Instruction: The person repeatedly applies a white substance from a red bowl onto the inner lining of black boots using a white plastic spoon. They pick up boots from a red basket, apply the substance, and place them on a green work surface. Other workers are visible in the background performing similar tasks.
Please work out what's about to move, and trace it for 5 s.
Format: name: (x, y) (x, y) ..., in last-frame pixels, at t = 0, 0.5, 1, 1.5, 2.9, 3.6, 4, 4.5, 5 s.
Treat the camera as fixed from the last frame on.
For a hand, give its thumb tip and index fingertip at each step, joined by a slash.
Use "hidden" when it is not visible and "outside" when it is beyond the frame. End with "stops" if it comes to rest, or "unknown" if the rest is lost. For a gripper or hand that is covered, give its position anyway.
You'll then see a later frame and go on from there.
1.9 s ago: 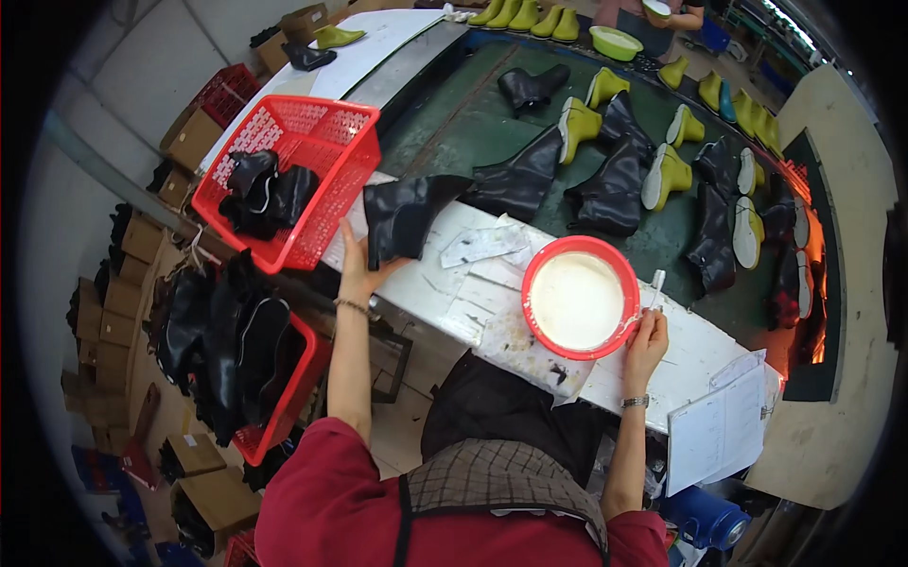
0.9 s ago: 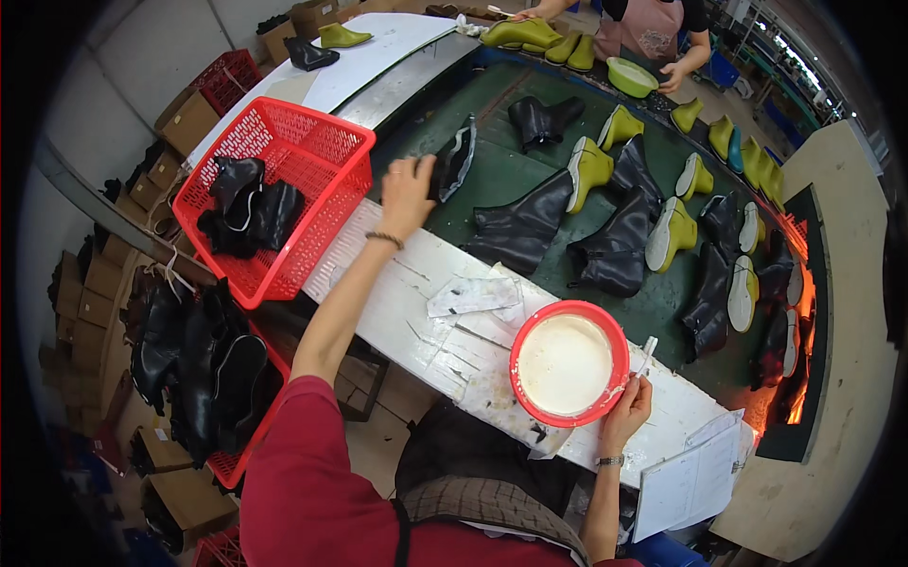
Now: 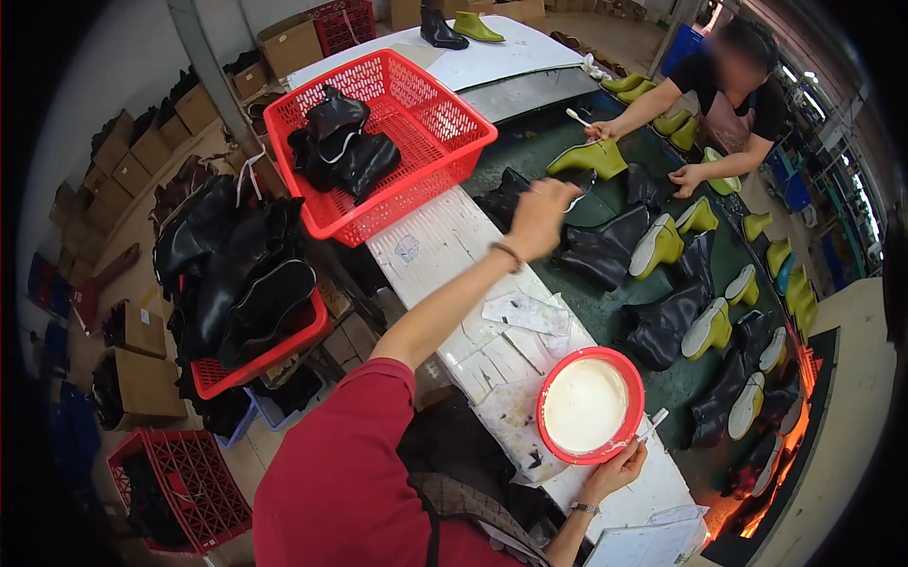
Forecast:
white glue brush with purple handle: (648, 430) (647, 425) (651, 425) (648, 430) (606, 437) (603, 414) (603, 427) (622, 406) (611, 430)
black leather boot upper: (528, 198) (544, 216) (532, 179) (526, 187) stops
black leather boot upper: (335, 122) (335, 122) (335, 122) (323, 125) (468, 282) (492, 402) (516, 404) (519, 352) (480, 317)
left hand: (558, 220)/(574, 192) (528, 200)/(525, 184) (501, 174)/(505, 161) (377, 111)/(377, 100) (473, 286)/(507, 231) (522, 387)/(532, 363) (537, 370)/(544, 351) (533, 317)/(544, 294) (421, 365)/(478, 297)
right hand: (633, 440)/(630, 435) (635, 439)/(630, 435) (638, 439)/(634, 435) (636, 440)/(632, 437) (611, 448)/(614, 445) (613, 431)/(622, 421) (610, 440)/(618, 432) (630, 422)/(634, 415) (618, 446)/(621, 446)

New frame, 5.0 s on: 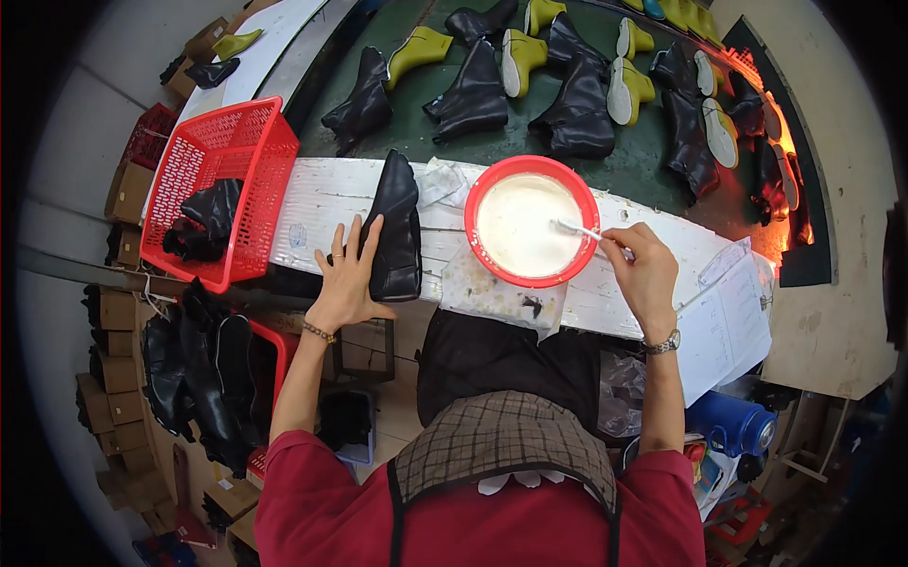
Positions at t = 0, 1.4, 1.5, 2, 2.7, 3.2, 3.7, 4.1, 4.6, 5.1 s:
white glue brush with purple handle: (585, 232) (548, 219) (568, 192) (558, 234) (531, 275) (572, 236) (566, 233) (545, 219) (471, 200) (554, 214)
black leather boot upper: (393, 231) (458, 227) (463, 223) (486, 205) (465, 155) (404, 222) (401, 241) (429, 258) (488, 311) (416, 246)
left hand: (387, 309)/(375, 217) (435, 298)/(421, 213) (433, 295)/(423, 210) (436, 279)/(449, 195) (418, 241)/(423, 152) (357, 289)/(379, 230) (311, 294)/(371, 241) (333, 307)/(394, 257) (392, 325)/(445, 306) (320, 303)/(377, 255)
right hand: (603, 243)/(608, 240) (569, 233)/(571, 219) (586, 211)/(588, 201) (582, 246)/(581, 235) (557, 279)/(559, 261) (589, 236)/(591, 230) (586, 239)/(590, 225) (568, 224)/(568, 211) (509, 196)/(504, 177) (572, 220)/(574, 203)

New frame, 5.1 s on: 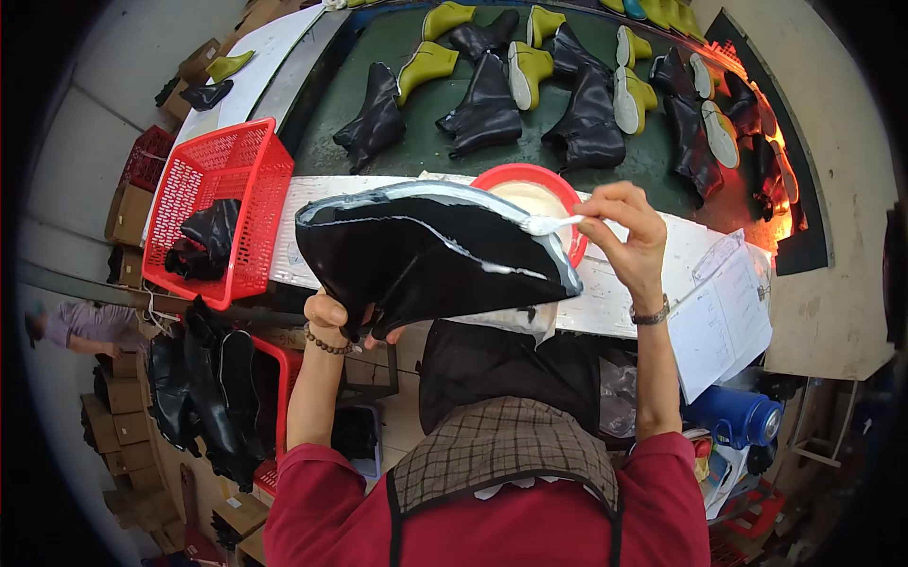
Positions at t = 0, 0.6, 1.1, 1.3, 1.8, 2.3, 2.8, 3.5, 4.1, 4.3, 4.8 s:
white glue brush with purple handle: (560, 221) (625, 201) (626, 217) (631, 219) (630, 205) (625, 204) (628, 201) (567, 246) (557, 232) (518, 230) (529, 237)
black leather boot upper: (373, 122) (373, 122) (373, 122) (373, 122) (352, 104) (371, 124) stops
black leather boot upper: (423, 258) (372, 150) (373, 29) (395, 35) (390, 54) stops
black leather boot upper: (211, 228) (211, 228) (211, 228) (211, 228) (211, 228) (220, 228) (193, 145) (390, 232) (415, 279) (428, 304) (423, 299)
left hand: (331, 317)/(387, 268) (335, 190)/(375, 168) (364, 41)/(364, 42) (379, 32)/(367, 38) (359, 148)/(364, 115) (223, 240)/(207, 241) (186, 174)/(174, 162) (420, 262)/(353, 202) (407, 269)/(418, 245) (429, 290)/(444, 262) (419, 281)/(431, 250)
right hand: (579, 226)/(580, 209) (625, 221)/(619, 222) (624, 235)/(620, 235) (629, 237)/(624, 237) (626, 223)/(623, 223) (622, 223)/(619, 222) (628, 223)/(619, 223) (577, 250)/(580, 244) (576, 240)/(574, 226) (548, 228)/(545, 215) (554, 239)/(548, 226)

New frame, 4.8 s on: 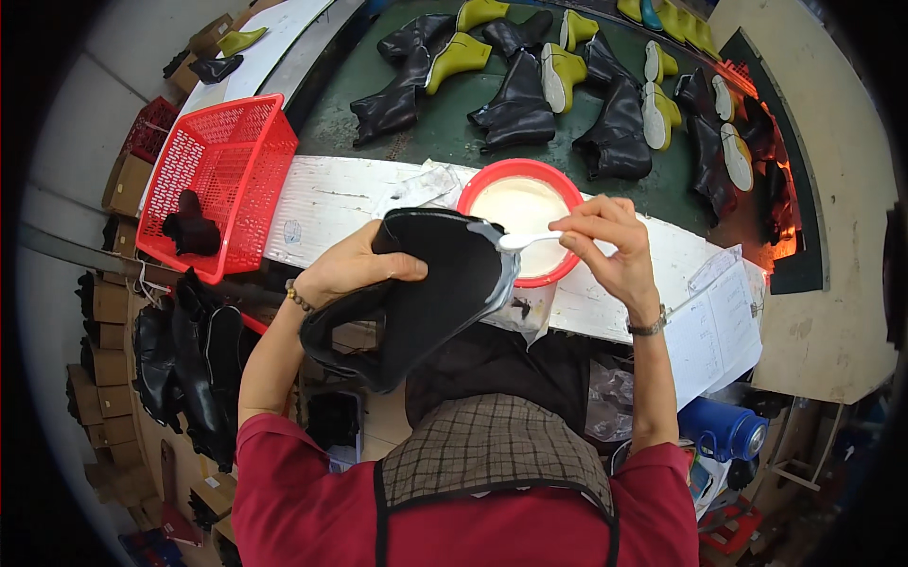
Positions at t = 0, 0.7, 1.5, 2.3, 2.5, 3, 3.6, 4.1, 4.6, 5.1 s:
white glue brush with purple handle: (539, 237) (564, 238) (526, 235) (506, 264) (512, 238) (478, 289) (549, 218) (521, 222) (473, 210) (540, 238)
black leather boot upper: (426, 291) (395, 217) (431, 202) (439, 175) (440, 159) (422, 148) (398, 241) (423, 255) (460, 291) (390, 231)
left hand: (423, 271)/(437, 241) (403, 231)/(374, 173) (383, 280)/(398, 211) (421, 250)/(394, 182) (424, 237)/(388, 171) (416, 194)/(381, 159) (332, 294)/(356, 260) (342, 303)/(379, 272) (373, 319)/(416, 291) (335, 288)/(349, 263)
right hand: (564, 241)/(559, 228) (579, 240)/(583, 238) (545, 247)/(546, 219) (530, 270)/(532, 252) (540, 251)/(544, 231) (505, 303)/(503, 286) (563, 230)/(562, 217) (543, 230)/(540, 217) (501, 210)/(499, 197) (551, 244)/(552, 232)

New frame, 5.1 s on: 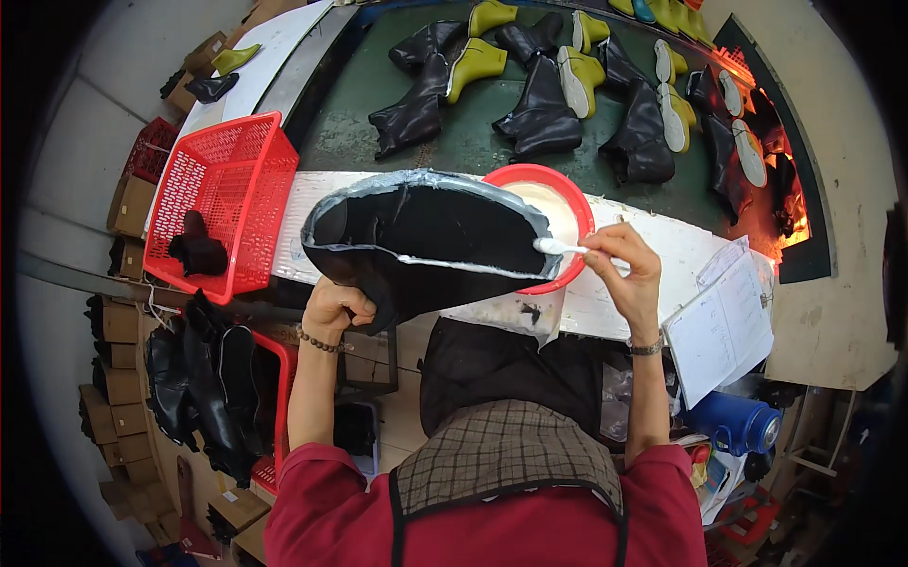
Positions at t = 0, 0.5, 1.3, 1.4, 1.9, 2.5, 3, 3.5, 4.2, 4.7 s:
white glue brush with purple handle: (573, 249) (603, 194) (639, 220) (638, 221) (629, 224) (624, 221) stops
black leather boot upper: (418, 248) (469, 240) (315, 143) (317, 128) (334, 136) (334, 136) (331, 137) (336, 131) (336, 131) (331, 139)
left hand: (361, 311)/(375, 284) (432, 301)/(447, 278) (327, 170)/(322, 164) (329, 163)/(316, 157) (341, 179)/(317, 176) (340, 178)/(318, 176) (338, 180)/(316, 174) (336, 177)/(313, 173) (331, 172)/(308, 169) (331, 180)/(311, 177)
right hand: (584, 256)/(585, 243) (562, 199)/(562, 218) (620, 231)/(622, 228) (620, 234)/(621, 232) (612, 237)/(614, 237) (606, 243)/(610, 242) (605, 236)/(608, 235) stops

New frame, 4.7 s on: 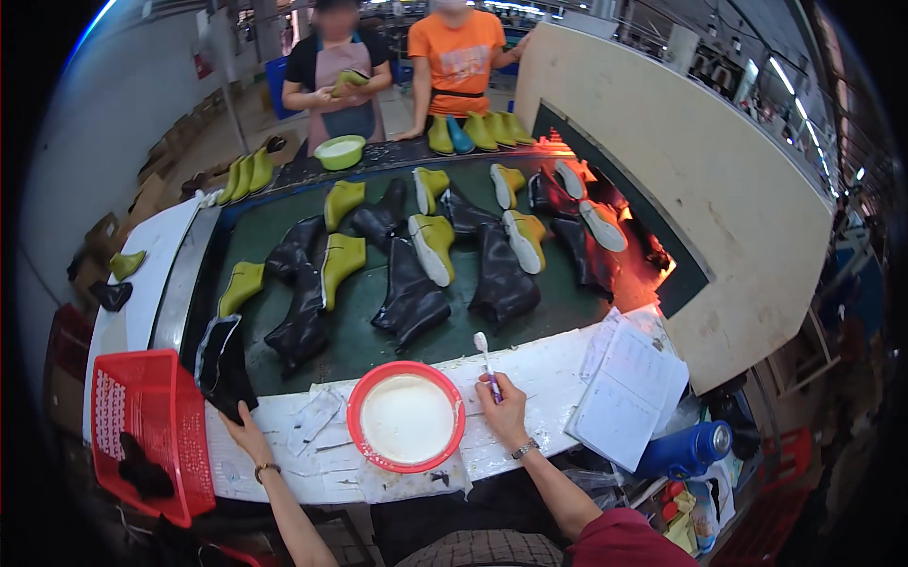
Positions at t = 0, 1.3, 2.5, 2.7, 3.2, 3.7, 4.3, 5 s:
white glue brush with purple handle: (488, 366) (499, 358) (473, 357) (452, 396) (449, 414) (404, 432) (395, 436) (446, 416)
black leather boot upper: (226, 369) (185, 329) (214, 363) stops
black leather boot upper: (143, 469) (143, 469) (207, 441) (283, 448) (283, 446) (356, 503) (350, 506) (308, 446)
left hand: (238, 402)/(220, 400) (207, 355)/(187, 342) (189, 454)/(170, 429) (264, 466)/(247, 445) (272, 438)/(251, 410) (350, 501)/(352, 489) (347, 506)/(344, 492) (332, 501)/(283, 440)
right hand: (479, 385)/(483, 381) (492, 377)/(493, 378) (486, 373)/(480, 369) (474, 398)/(470, 389) (469, 424)/(467, 415) (427, 428)/(421, 419) (412, 428)/(406, 422) (461, 415)/(461, 408)

